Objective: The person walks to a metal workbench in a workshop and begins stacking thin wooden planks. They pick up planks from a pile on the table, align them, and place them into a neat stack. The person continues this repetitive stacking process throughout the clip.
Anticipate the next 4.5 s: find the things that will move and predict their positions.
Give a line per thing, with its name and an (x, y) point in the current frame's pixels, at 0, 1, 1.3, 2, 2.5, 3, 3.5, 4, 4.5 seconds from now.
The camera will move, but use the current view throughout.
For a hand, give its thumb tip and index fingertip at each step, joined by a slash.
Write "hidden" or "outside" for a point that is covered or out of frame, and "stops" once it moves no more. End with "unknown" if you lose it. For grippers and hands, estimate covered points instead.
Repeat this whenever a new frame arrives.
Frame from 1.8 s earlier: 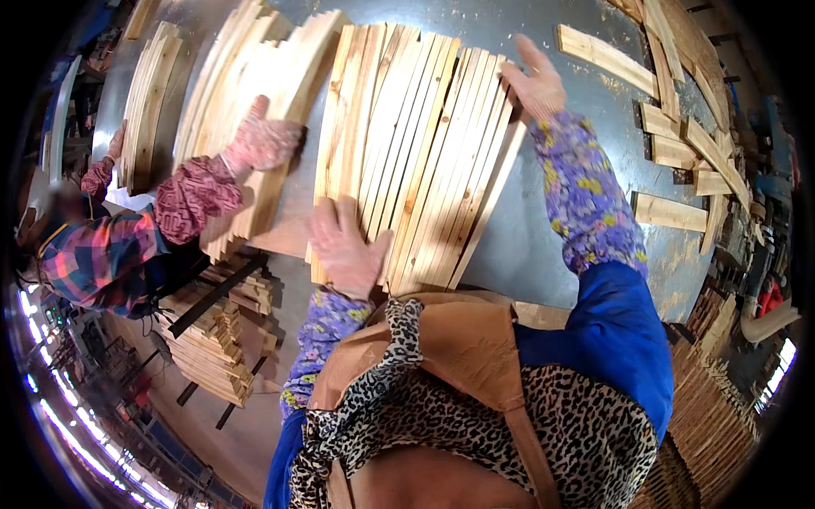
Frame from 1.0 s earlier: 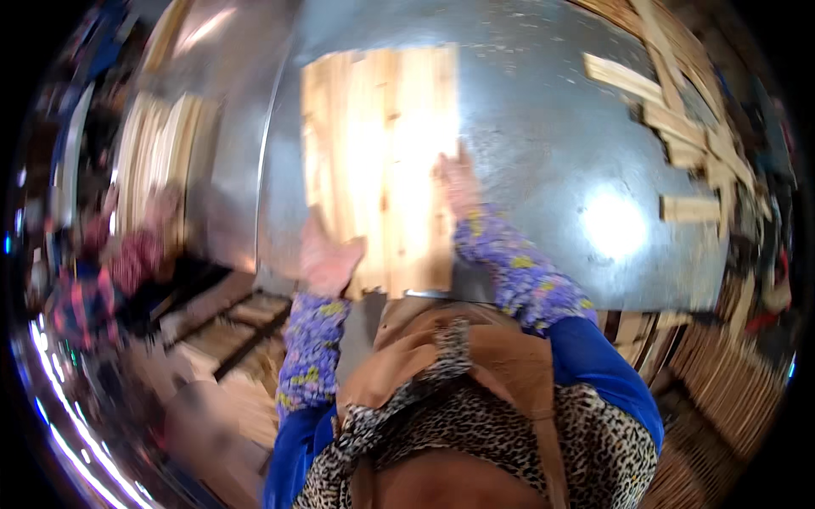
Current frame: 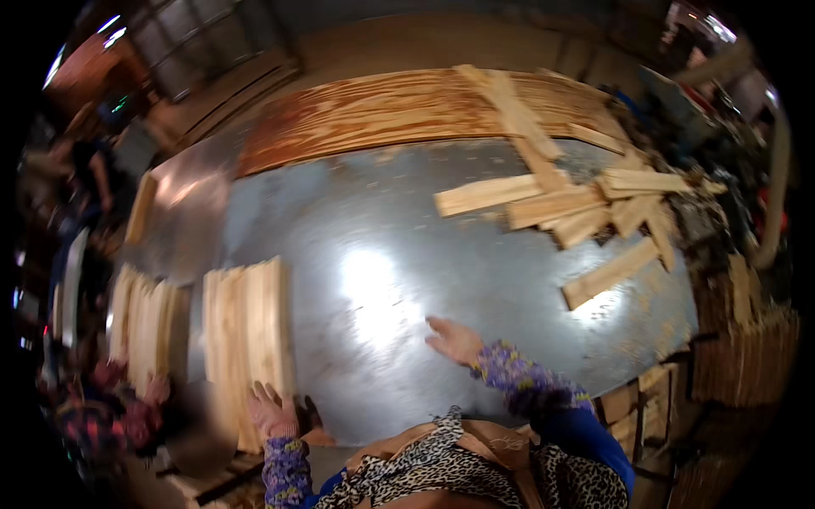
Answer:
thin wooden plank: (488, 193) (563, 187) (560, 296) (548, 332) (520, 333) (511, 274) (395, 307) (289, 342) hidden
thin wooden plank: hidden hidden hidden (571, 292) (571, 292) (571, 292) (531, 282) (385, 326) (293, 346)
thin wooden plank: hidden (526, 152) (511, 226) (517, 276) (463, 287) (463, 287) (463, 287) (463, 287) (449, 282)
thin wooden plank: hidden hidden (516, 150) (516, 150) (480, 145) (450, 243) stops
thin wooden plank: hidden (496, 254) (492, 351) (481, 367) stops
left hand: (289, 390)/(259, 376) (485, 279)/(471, 252) (473, 388)/(469, 365) (509, 257)/(498, 234) (499, 177)/(481, 166) (485, 327)/(480, 323) (394, 374)/(386, 368) (303, 413)/(272, 394) (300, 413)/(276, 395)
right hand: (429, 338)/(433, 316) (526, 207)/(534, 188) (524, 296)/(540, 273) (540, 159)/(556, 136) (558, 391)/(576, 352) (529, 361)/(527, 328) (569, 333)/(574, 301) (400, 359)/(405, 350) (485, 346)/(482, 314)

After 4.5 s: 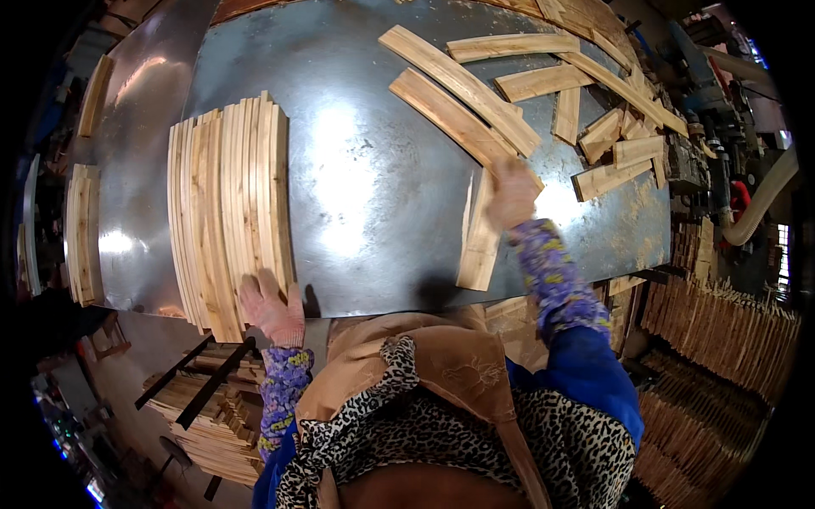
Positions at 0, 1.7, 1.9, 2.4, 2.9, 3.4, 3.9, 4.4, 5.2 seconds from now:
thin wooden plank: (461, 125) (337, 167) (366, 169) (407, 191) (224, 212) (210, 236) stops
thin wooden plank: (461, 87) (385, 154) (388, 159) (416, 182) (230, 212) (216, 235) stops
thin wooden plank: (481, 232) (481, 232) (481, 232) (481, 232) (486, 187) (445, 176) (281, 185) (281, 185) hidden
thin wooden plank: (512, 47) (512, 47) (512, 47) (512, 47) (512, 47) (512, 47) (455, 37) (445, 106) (327, 127)
thin wooden plank: (545, 83) (545, 83) (545, 83) (545, 83) (545, 83) (545, 83) (545, 83) (483, 94) (456, 159)
left hand: (292, 287)/(262, 268) (340, 223)/(351, 218) (376, 216)/(388, 221) (397, 181)/(420, 161) (227, 221)/(206, 211) (364, 218)/(335, 192) (295, 278)/(263, 255) (392, 178)/(391, 175) (323, 249)/(318, 241)
right hand: (496, 196)/(496, 162) (423, 206)/(394, 213) (422, 204)/(394, 215) (484, 228)/(461, 242) (468, 202)/(505, 183) (470, 172)/(455, 165) (426, 78)/(419, 47) (433, 148)/(405, 128) (453, 122)/(455, 122)

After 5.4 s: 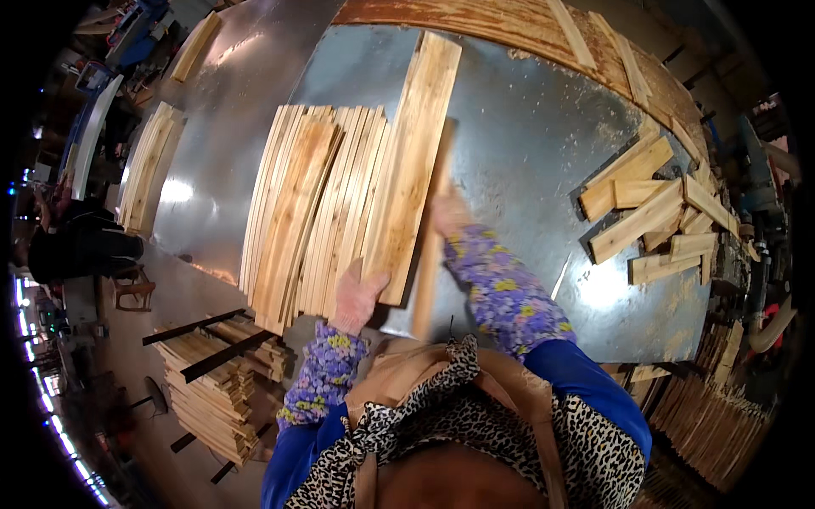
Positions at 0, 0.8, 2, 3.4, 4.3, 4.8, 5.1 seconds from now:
thin wooden plank: (414, 165) (644, 362) (626, 350) stops
thin wooden plank: hidden hidden (582, 335) (565, 315) (579, 286) (579, 280) (581, 273)
thin wooden plank: hidden hidden (558, 373) (547, 370) (569, 350) (580, 338) (571, 339)
left hand: (386, 273)/(378, 260) (538, 290)/(543, 262) (614, 332)/(631, 305) (534, 310)/(548, 296) (542, 294)/(552, 276) (547, 294)/(551, 275) (551, 285)/(555, 272)
right hand: (433, 208)/(435, 209) (628, 366)/(639, 377) (580, 377)/(577, 385) (514, 372)/(511, 376) (585, 350)/(588, 352) (557, 332)/(561, 337) (546, 333)/(550, 338)

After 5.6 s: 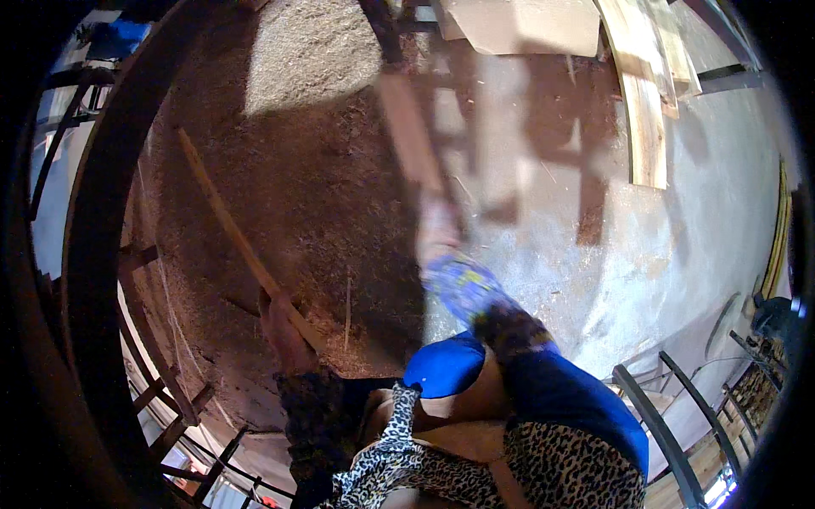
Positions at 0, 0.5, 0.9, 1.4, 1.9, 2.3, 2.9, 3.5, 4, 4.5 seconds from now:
thin wooden plank: (244, 242) (218, 288) (233, 269) (414, 226) (748, 421) (33, 298) (46, 374) (44, 362) hidden hidden
thin wooden plank: (413, 146) (380, 341) (283, 148) (441, 221) (751, 246) (69, 296) (73, 333) (72, 326) (68, 329) hidden
dark metal rack: hidden hidden hidden hidden hidden hidden hidden (709, 20) (693, 88) (685, 86)
left hand: (273, 291)/(271, 276) (260, 320)/(249, 309) (282, 310)/(274, 301) (468, 311)/(424, 280) outside (217, 487)/(120, 448) outside outside/(137, 508) outside/(132, 506) unknown
right hand: (416, 216)/(427, 183) (388, 215)/(379, 187) (320, 144)/(330, 127) (450, 270)/(456, 256) outside/(496, 497) (638, 363)/(626, 262) outside (650, 22)/(637, 15) (660, 106)/(647, 92) unknown

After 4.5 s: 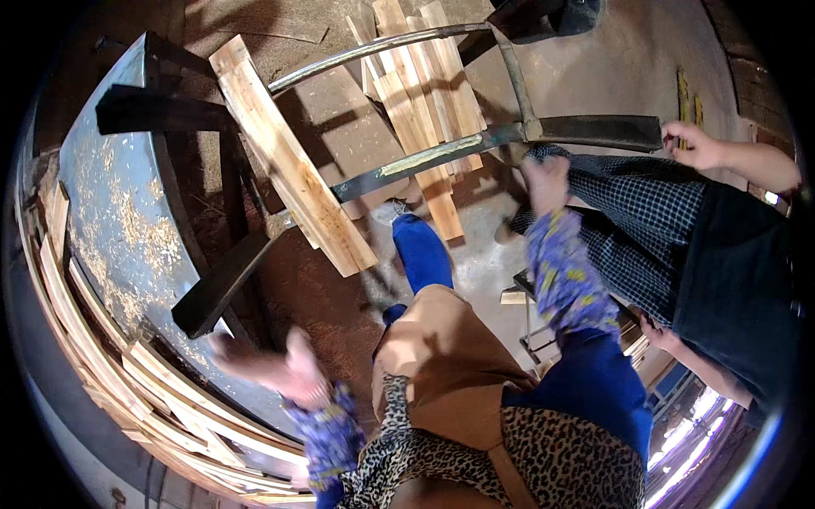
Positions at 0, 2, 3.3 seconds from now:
thin wooden plank: (210, 405) (210, 405) (332, 478)
thin wooden plank: (216, 392) (216, 392) (282, 472)
left hand: (286, 327)/(212, 350) (318, 454)/(295, 455) (351, 491)/(347, 484)
right hand: (515, 161)/(528, 148) (378, 355)/(375, 350) (290, 476)/(260, 458)

